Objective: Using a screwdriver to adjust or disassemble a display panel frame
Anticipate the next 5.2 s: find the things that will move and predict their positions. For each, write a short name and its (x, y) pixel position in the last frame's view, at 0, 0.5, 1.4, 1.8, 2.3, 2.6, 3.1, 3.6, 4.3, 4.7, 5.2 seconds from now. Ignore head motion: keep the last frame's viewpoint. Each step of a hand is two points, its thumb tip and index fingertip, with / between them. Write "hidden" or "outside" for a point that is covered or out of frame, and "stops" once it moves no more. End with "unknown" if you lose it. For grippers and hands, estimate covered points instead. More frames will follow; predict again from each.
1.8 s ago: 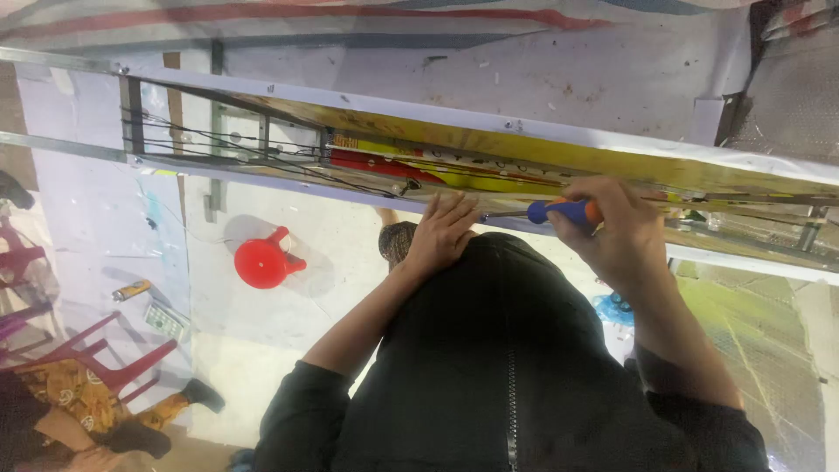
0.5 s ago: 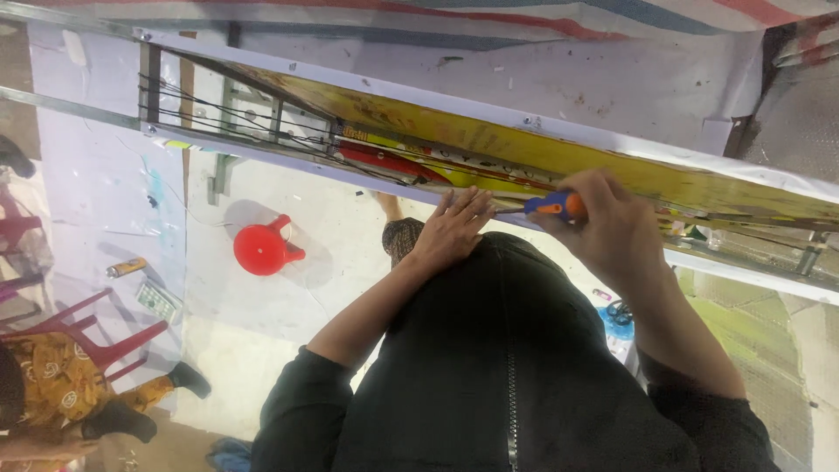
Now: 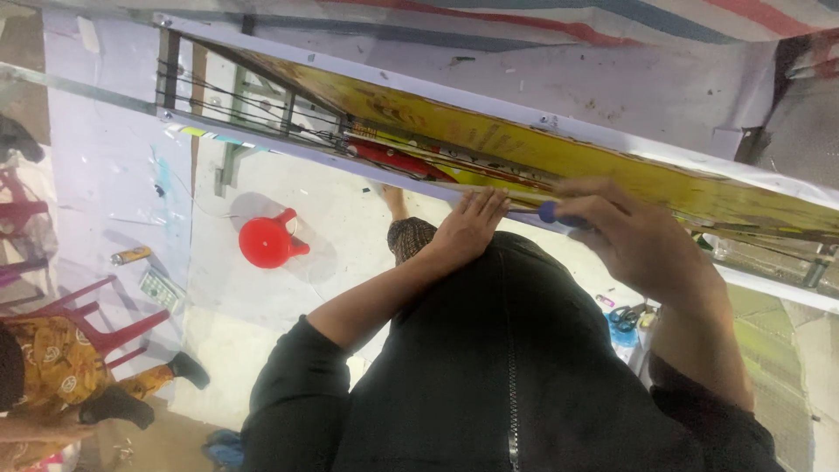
blue and orange screwdriver: (553, 212) (552, 220) (562, 224) (700, 264) outside outside outside outside outside outside outside
left hand: (493, 224)/(508, 201) (490, 225)/(509, 200) (495, 220)/(507, 195) (482, 223)/(504, 194) (595, 252)/(604, 221) (651, 252)/(646, 250) (641, 251)/(638, 243) (635, 257)/(632, 247) (772, 298)/(768, 285) (763, 291)/(760, 282) (815, 299)/(790, 291)
right hand: (568, 232)/(560, 214) (569, 248)/(564, 212) (569, 240)/(579, 206) (728, 282)/(787, 274) outside outside (751, 285)/(754, 274) (786, 288)/(774, 281) (831, 316)/(834, 306) (830, 301)/(838, 304) (824, 301)/(828, 297)

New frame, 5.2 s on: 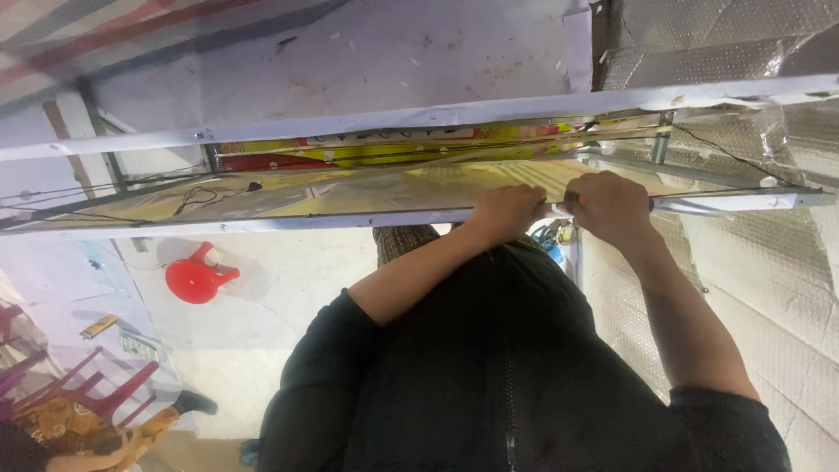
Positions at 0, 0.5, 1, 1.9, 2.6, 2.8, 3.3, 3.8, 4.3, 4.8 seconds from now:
blue and orange screwdriver: (650, 205) (695, 217) (692, 208) (766, 215) (757, 194) (818, 198) (801, 203) (809, 200) (788, 217) (776, 207)
left hand: (547, 210)/(538, 206) (550, 207)/(558, 193) (566, 206)/(558, 199) (555, 209)/(547, 198) (634, 200)/(628, 192) (632, 199)/(626, 192) (650, 196)/(646, 196) (661, 199)/(650, 191) (646, 199)/(637, 192) (641, 202)/(635, 202)
right hand: (567, 206)/(573, 199) (614, 205)/(612, 206) (614, 200)/(608, 192) (666, 199)/(662, 192) (675, 194)/(661, 185) (718, 185)/(709, 173) (718, 200)/(708, 191) (720, 196)/(707, 188) (692, 200)/(698, 201) (679, 208)/(686, 199)

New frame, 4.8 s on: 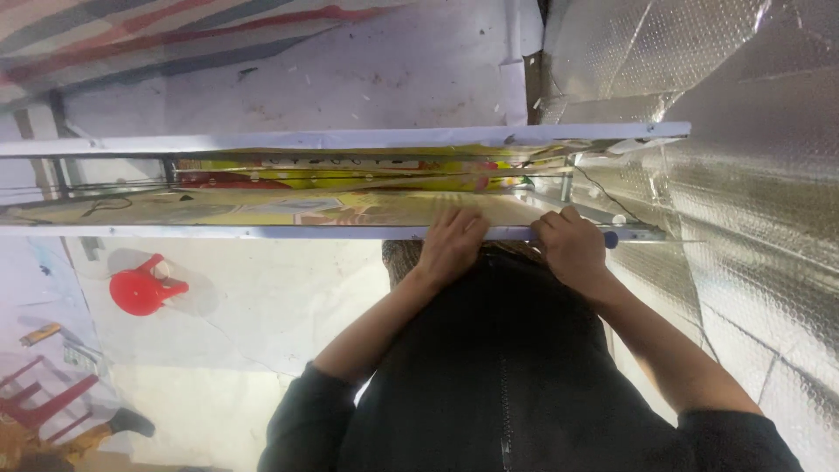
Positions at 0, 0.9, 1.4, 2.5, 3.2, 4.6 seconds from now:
blue and orange screwdriver: (610, 240) (552, 229) (552, 229) (468, 218) (458, 236) (514, 238)
left hand: (486, 227)/(481, 227) (456, 240)/(457, 227) (402, 237)/(397, 221) (387, 225)/(382, 220) (389, 225)/(388, 219) (423, 240)/(424, 229)
right hand: (534, 237)/(540, 230) (488, 234)/(488, 230) (483, 239)/(485, 223) (407, 227)/(415, 226) (390, 240)/(400, 233) (452, 236)/(447, 225)

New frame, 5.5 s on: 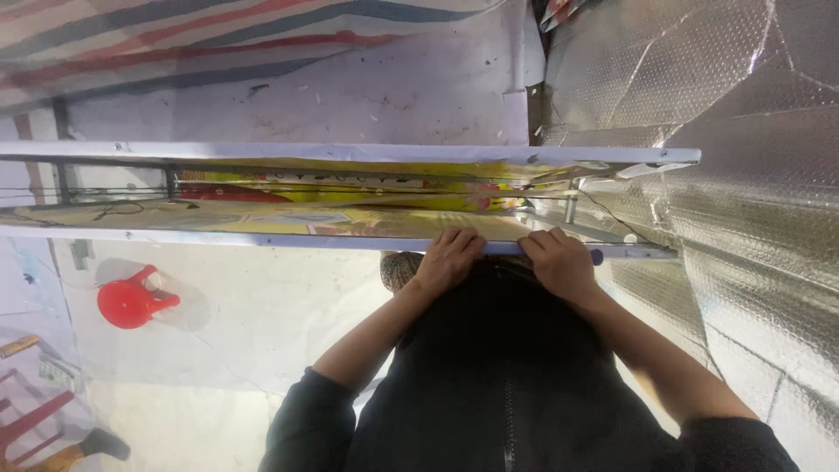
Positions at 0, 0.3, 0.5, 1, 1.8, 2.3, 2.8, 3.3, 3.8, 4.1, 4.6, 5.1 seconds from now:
blue and orange screwdriver: (596, 257) (597, 254) (621, 266) (626, 258) (609, 152) (626, 159) (619, 163) (559, 145) (560, 153) (605, 165) (605, 171) (502, 181)
left hand: (483, 251)/(482, 244) (503, 251)/(505, 244) (506, 257)/(502, 245) (518, 255)/(524, 245) (505, 160)/(505, 144) (508, 172)/(521, 131) (304, 184)/(267, 154) (432, 159)/(427, 143) (456, 190)/(469, 139) (470, 214)/(486, 151) (476, 214)/(489, 163) (367, 153)/(354, 142)
right hand: (528, 247)/(525, 244) (534, 253)/(534, 249) (552, 253)/(548, 238) (551, 252)/(560, 250) (532, 154)/(541, 155) (544, 164)/(556, 154) (531, 171)/(544, 156) (485, 161)/(493, 152) (489, 153)/(497, 149) (531, 165)/(537, 153) (530, 166)/(538, 155) (457, 187)/(477, 155)

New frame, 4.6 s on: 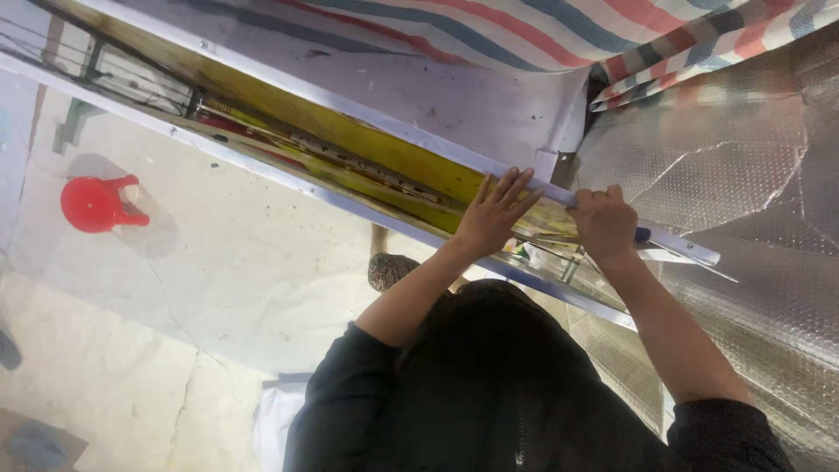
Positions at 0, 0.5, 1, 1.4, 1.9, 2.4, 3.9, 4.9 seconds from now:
blue and orange screwdriver: (641, 236) (577, 206) (495, 163) (509, 182) (536, 148) (541, 181) (513, 218) (534, 228)
left hand: (506, 235)/(542, 192) (441, 141)/(433, 126) (454, 154)/(456, 151) (438, 154)/(449, 148) (431, 168)/(457, 151) (455, 156)/(456, 153) (430, 170)/(457, 143) (453, 158)/(469, 151)
right hand: (573, 209)/(585, 202) (531, 197)/(563, 175) (486, 179)/(501, 158) (492, 196)/(519, 177) (523, 147)/(509, 127) (474, 165)/(489, 162) (475, 164)/(476, 167) (497, 172)/(488, 163)

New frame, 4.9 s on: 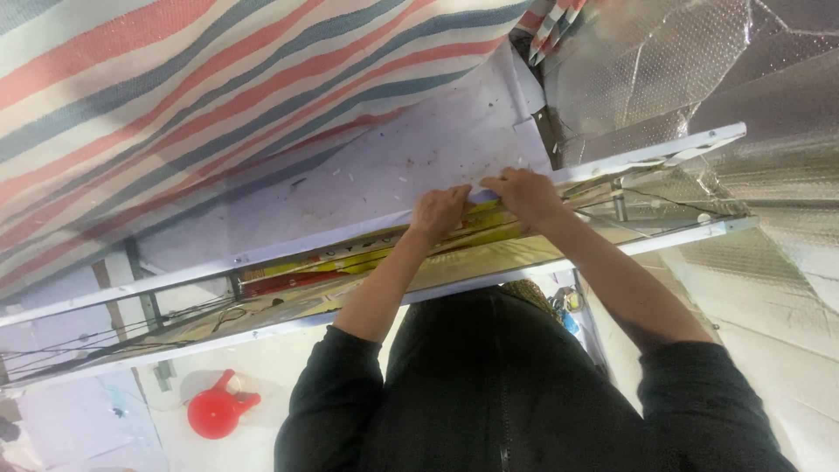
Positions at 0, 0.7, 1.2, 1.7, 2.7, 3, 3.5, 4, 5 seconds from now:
blue and orange screwdriver: (566, 210) (603, 190) (651, 172) (695, 167) (703, 194) (702, 205) (525, 251) (463, 260) (398, 222)
left hand: (461, 200)/(469, 186) (499, 198)/(499, 188) (525, 192)/(514, 179) (549, 192)/(540, 179) (532, 221)/(536, 186) (449, 240)/(430, 205) (380, 252)/(354, 221) (385, 259)/(378, 225) (385, 257)/(384, 222)
right hand: (503, 188)/(491, 186) (539, 185)/(536, 181) (584, 169)/(589, 167) (610, 172)/(612, 158) (623, 172)/(604, 148) (613, 177)/(602, 144) (494, 263)/(481, 210) (438, 267)/(428, 214) (401, 226)/(388, 204)

